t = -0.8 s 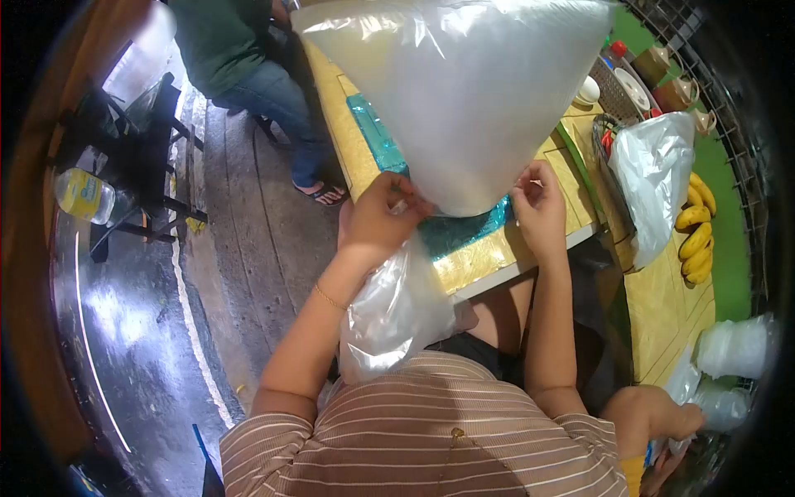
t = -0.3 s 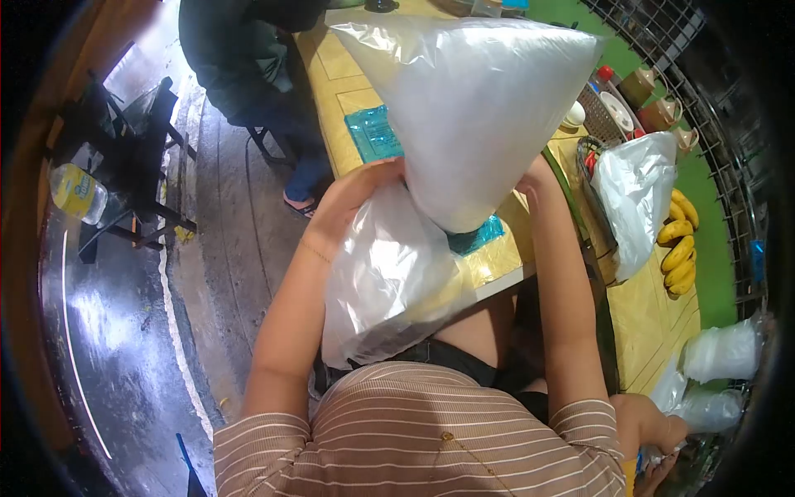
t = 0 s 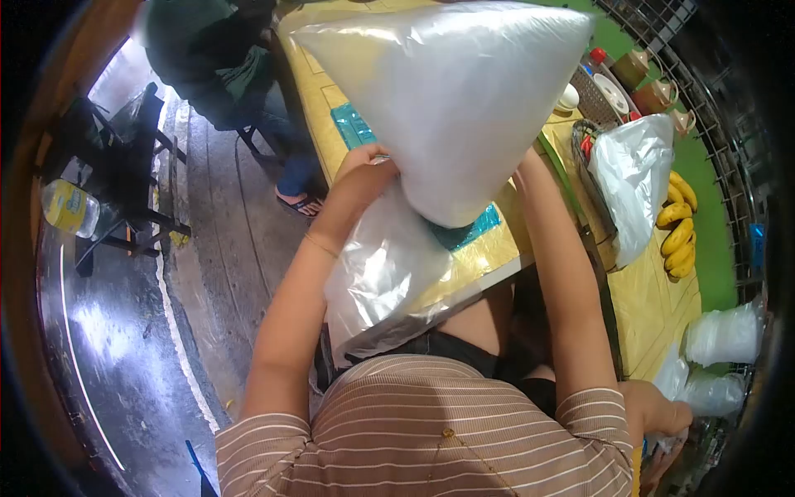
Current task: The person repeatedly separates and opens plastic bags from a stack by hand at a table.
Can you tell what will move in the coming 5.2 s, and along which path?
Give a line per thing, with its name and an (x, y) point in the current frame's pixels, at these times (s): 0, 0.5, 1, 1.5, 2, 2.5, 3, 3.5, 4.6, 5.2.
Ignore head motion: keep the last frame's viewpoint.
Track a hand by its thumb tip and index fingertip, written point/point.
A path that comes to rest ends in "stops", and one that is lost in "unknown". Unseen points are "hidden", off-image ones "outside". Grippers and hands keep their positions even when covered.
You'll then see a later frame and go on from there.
bunch of clear plastic bags: (385, 271) (387, 279) (422, 340) (443, 344) (458, 350) (457, 357) (470, 372) (412, 307) (456, 217) (437, 211)
clear plastic bag: hidden hidden hidden hidden hidden hidden (515, 277) (497, 142) (393, 74) (406, 65)
left hand: (399, 160)/(406, 153) (373, 172)/(360, 158) (455, 304)/(447, 257) (447, 291)/(434, 286) (439, 278)/(439, 279) (443, 274)/(438, 281) (405, 297)/(393, 302) (353, 56)/(383, 59) (412, 96)/(427, 96) (416, 106)/(425, 105)
right hand: (462, 123)/(456, 118) (520, 126)/(520, 124) (464, 298)/(468, 292) (475, 286)/(479, 285) (482, 285)/(484, 280) (514, 280)/(505, 282) (681, 240)/(649, 243) outside/(562, 12) (408, 61)/(433, 41) (416, 86)/(443, 91)

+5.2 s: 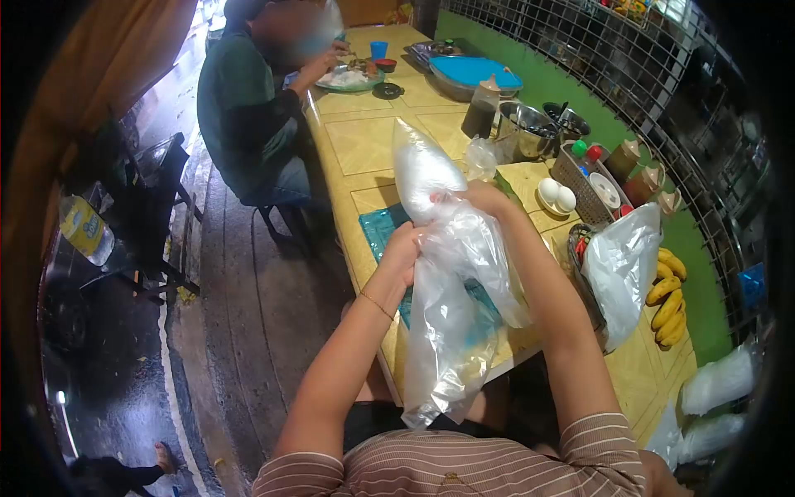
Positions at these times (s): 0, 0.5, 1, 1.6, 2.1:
bunch of clear plastic bags: (450, 317) (467, 360) (447, 387) (437, 393) hidden
clear plastic bag: (426, 174) (511, 217) (431, 218) (435, 221) (463, 200)
left hand: (437, 224)/(445, 222) (471, 282)/(478, 249) (450, 290)/(453, 269) (438, 312)/(438, 289) unknown
right hand: (437, 203)/(458, 203) (502, 276)/(540, 244) (480, 323)/(533, 288) (497, 357)/(530, 329) unknown

